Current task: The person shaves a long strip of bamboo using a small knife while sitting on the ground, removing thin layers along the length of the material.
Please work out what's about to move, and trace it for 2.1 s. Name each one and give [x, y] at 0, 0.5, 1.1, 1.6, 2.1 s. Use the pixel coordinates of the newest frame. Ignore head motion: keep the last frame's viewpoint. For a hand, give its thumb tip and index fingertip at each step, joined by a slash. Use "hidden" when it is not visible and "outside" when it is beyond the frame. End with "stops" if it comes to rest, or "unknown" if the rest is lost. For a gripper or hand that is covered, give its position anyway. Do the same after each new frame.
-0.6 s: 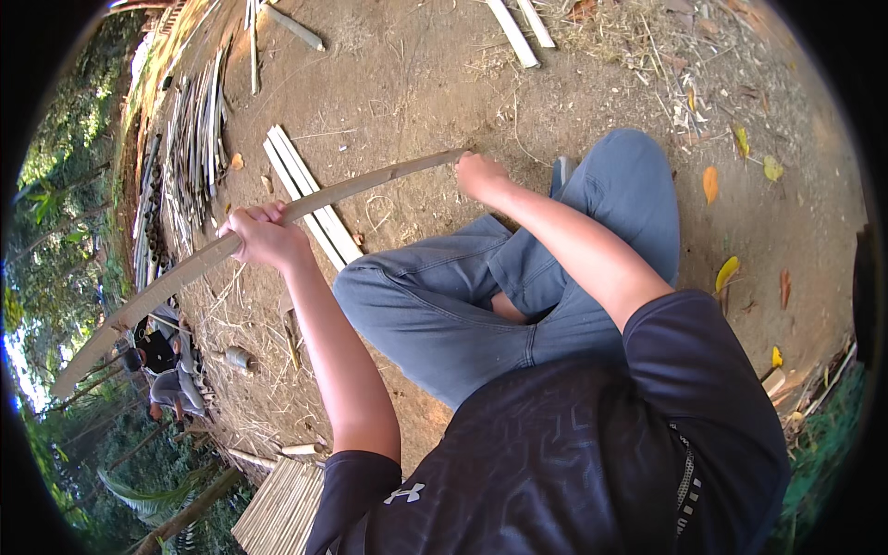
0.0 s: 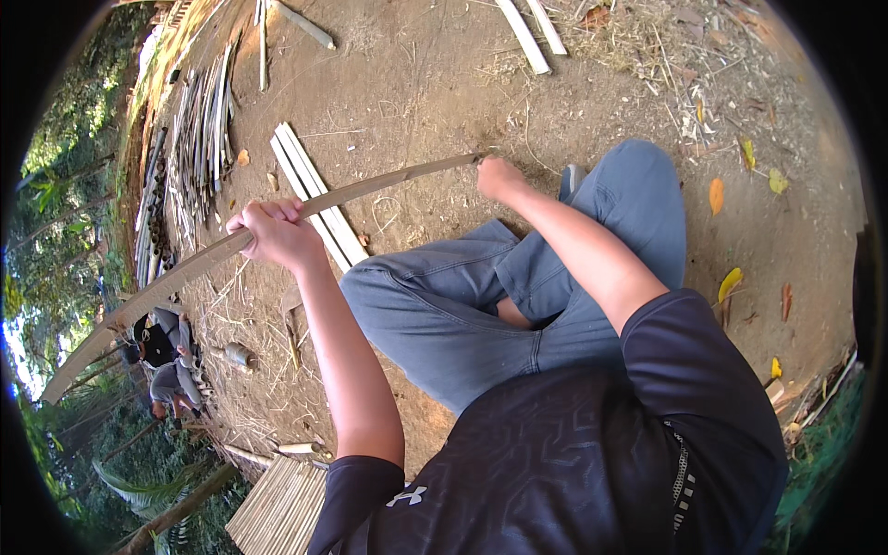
long bamboo strip: [302, 210] [289, 230] [299, 220] [308, 211] [297, 215]
small knife: hidden [455, 146] [423, 158] [447, 157] [443, 163]
left hand: [256, 199]/[254, 219] [267, 213]/[260, 230] [267, 204]/[261, 222] [268, 203]/[259, 221] [253, 212]/[251, 228]
right hand: [485, 170]/[491, 173] [469, 167]/[480, 170] [442, 182]/[456, 183] [452, 183]/[463, 187] [458, 181]/[464, 180]

